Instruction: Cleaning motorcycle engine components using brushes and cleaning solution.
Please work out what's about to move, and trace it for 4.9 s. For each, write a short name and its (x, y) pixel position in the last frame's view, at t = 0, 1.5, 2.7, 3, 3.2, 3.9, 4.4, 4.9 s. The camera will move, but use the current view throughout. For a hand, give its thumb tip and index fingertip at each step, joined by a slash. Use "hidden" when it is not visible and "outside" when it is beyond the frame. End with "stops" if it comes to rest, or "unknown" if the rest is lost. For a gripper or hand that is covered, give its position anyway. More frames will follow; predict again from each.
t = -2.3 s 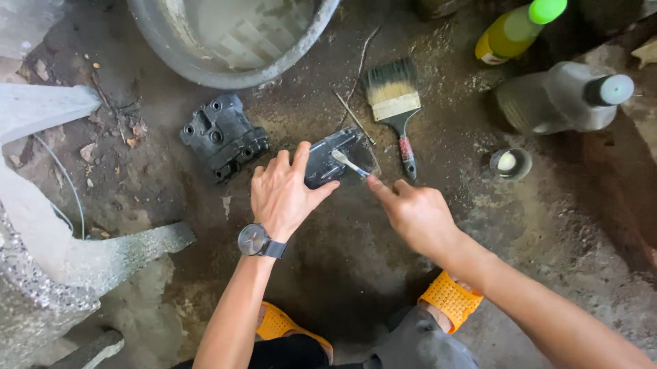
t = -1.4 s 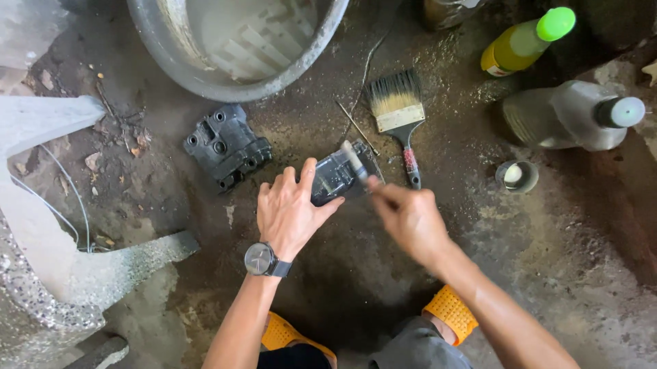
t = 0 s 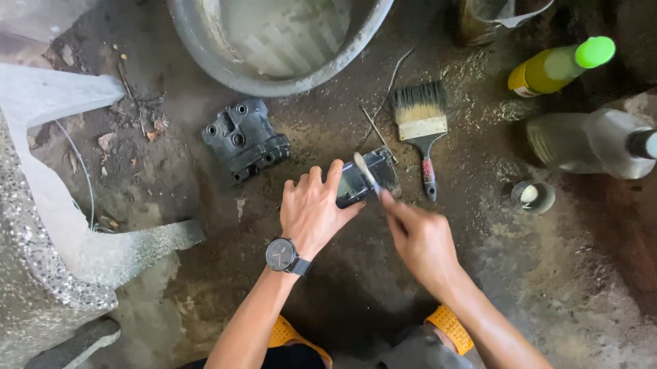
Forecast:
black round engine side cover: (357, 179) (334, 186) (342, 192) (343, 194) (342, 194) (339, 192) (338, 190) (334, 203)
white and blue toothbrush: (377, 187) (411, 195) (401, 187) (394, 187) (394, 189) (384, 192) (389, 213) (381, 185)
left hand: (357, 207)/(336, 163) (317, 190)/(303, 154) (337, 186)/(314, 163) (338, 188)/(315, 165) (338, 187)/(315, 166) (335, 185)/(313, 164) (328, 184)/(314, 170) (319, 207)/(309, 195)
right hand: (385, 215)/(380, 194) (420, 222)/(423, 202) (406, 216)/(406, 201) (399, 208)/(398, 193) (400, 210)/(398, 195) (391, 221)/(389, 204) (398, 236)/(400, 219) (380, 202)/(379, 208)

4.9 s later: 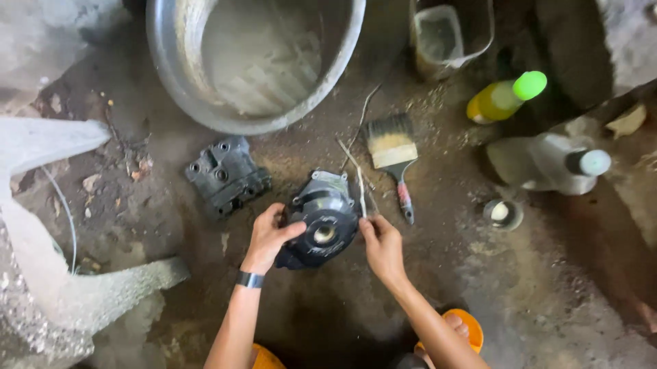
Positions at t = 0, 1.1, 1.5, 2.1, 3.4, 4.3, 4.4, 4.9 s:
black round engine side cover: (319, 223) (318, 187) (323, 183) (326, 181) (331, 194) (331, 187) (332, 190) (338, 191)
white and blue toothbrush: (363, 205) (372, 104) (371, 135) (369, 183) (358, 218) (349, 218) (354, 213) (373, 208)
left hand: (305, 227)/(294, 216) (290, 177)/(287, 189) (294, 181)/(291, 191) (305, 174)/(302, 185) (315, 184)/(307, 189) (307, 184)/(302, 189) (305, 187)/(300, 192) (322, 189)/(310, 188)
right hand: (364, 221)/(362, 227) (367, 131)/(369, 121) (481, 9)/(485, 9) (396, 221)/(380, 180) (376, 247)/(369, 222) (367, 248)/(358, 224) (379, 244)/(365, 219) (393, 240)/(383, 216)

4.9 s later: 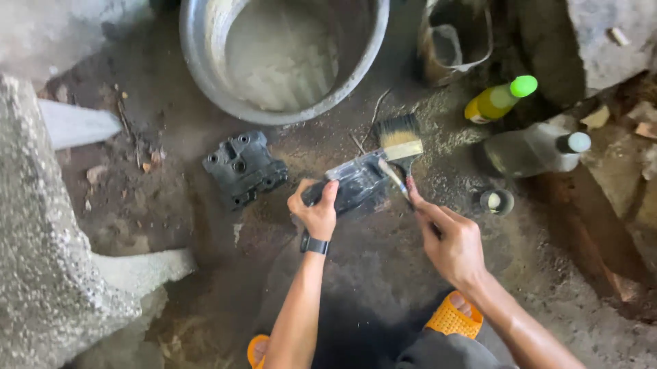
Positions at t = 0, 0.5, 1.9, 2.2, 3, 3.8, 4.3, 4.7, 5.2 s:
black round engine side cover: (352, 184) (355, 186) (338, 188) (338, 183) (340, 186) (340, 190) (329, 192) (330, 187) (338, 186)
white and blue toothbrush: (402, 188) (386, 183) (389, 178) (379, 173) (394, 175) (411, 159) (386, 171) (395, 170) (379, 194)
left hand: (338, 182)/(324, 183) (346, 177)/(327, 182) (308, 189)/(298, 189) (304, 185)/(295, 187) (312, 189)/(296, 187) (316, 189)/(306, 196) (292, 189)/(287, 198) (292, 188)/(288, 199) (323, 189)/(308, 191)
right hand: (420, 216)/(414, 193) (407, 211)/(396, 189) (409, 201)/(399, 182) (398, 200)/(388, 181) (413, 209)/(402, 182) (430, 187)/(426, 164) (403, 175)/(401, 167) (409, 178)/(408, 168) (410, 234)/(392, 198)

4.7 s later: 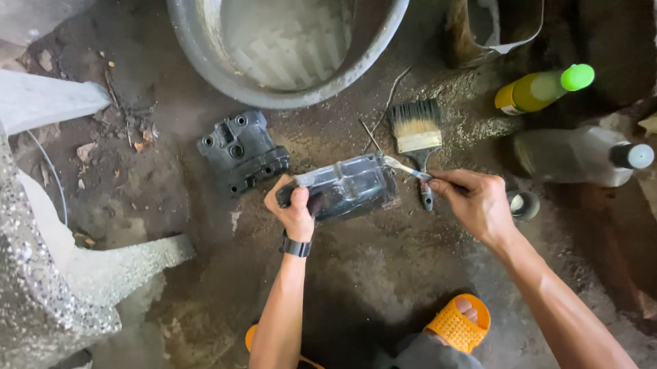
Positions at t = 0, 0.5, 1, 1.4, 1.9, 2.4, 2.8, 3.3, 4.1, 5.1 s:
black round engine side cover: (341, 188) (350, 188) (340, 193) (341, 215) (343, 210) (354, 206) (358, 193) (354, 195) (351, 195) (355, 201)
white and blue toothbrush: (417, 173) (396, 204) (415, 199) (373, 204) (513, 123) (453, 161) (408, 190) (379, 209) (393, 203) (420, 189)
left hand: (299, 189)/(295, 197) (333, 192)/(317, 191) (299, 194)/(294, 196) (338, 209)/(311, 197) (321, 198)/(311, 209) (338, 198)/(318, 206) (341, 173)/(320, 194) (334, 168)/(316, 193) (331, 170)/(312, 196) (337, 162)/(330, 200)
right hand: (432, 185)/(432, 171) (429, 251)/(410, 211) (429, 226)/(428, 203) (388, 223)/(385, 207) (523, 154)/(526, 129) (489, 20)/(494, 17) (427, 223)/(417, 195) (388, 240)/(379, 213) (403, 227)/(397, 203) (454, 207)/(433, 192)

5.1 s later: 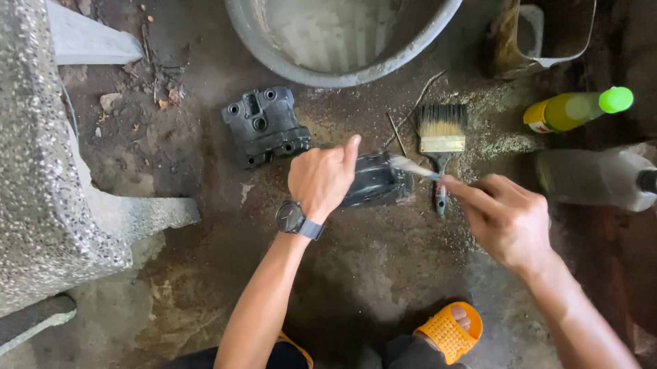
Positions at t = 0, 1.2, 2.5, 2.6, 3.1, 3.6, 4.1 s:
white and blue toothbrush: (432, 175) (404, 173) (410, 176) (407, 175) (401, 178) (384, 196) (392, 200)
left hand: (356, 139)/(341, 177) (361, 148)/(349, 178) (364, 155)/(349, 185) (360, 154)/(347, 185) (360, 151)/(346, 182) (338, 151)/(333, 171) (330, 148)/(322, 171)
right hand: (462, 197)/(444, 178) (447, 189)/(422, 172) (453, 198)/(418, 176) (459, 195)/(423, 174) (452, 189)/(418, 175) (391, 231)/(387, 202) (399, 236)/(395, 206)

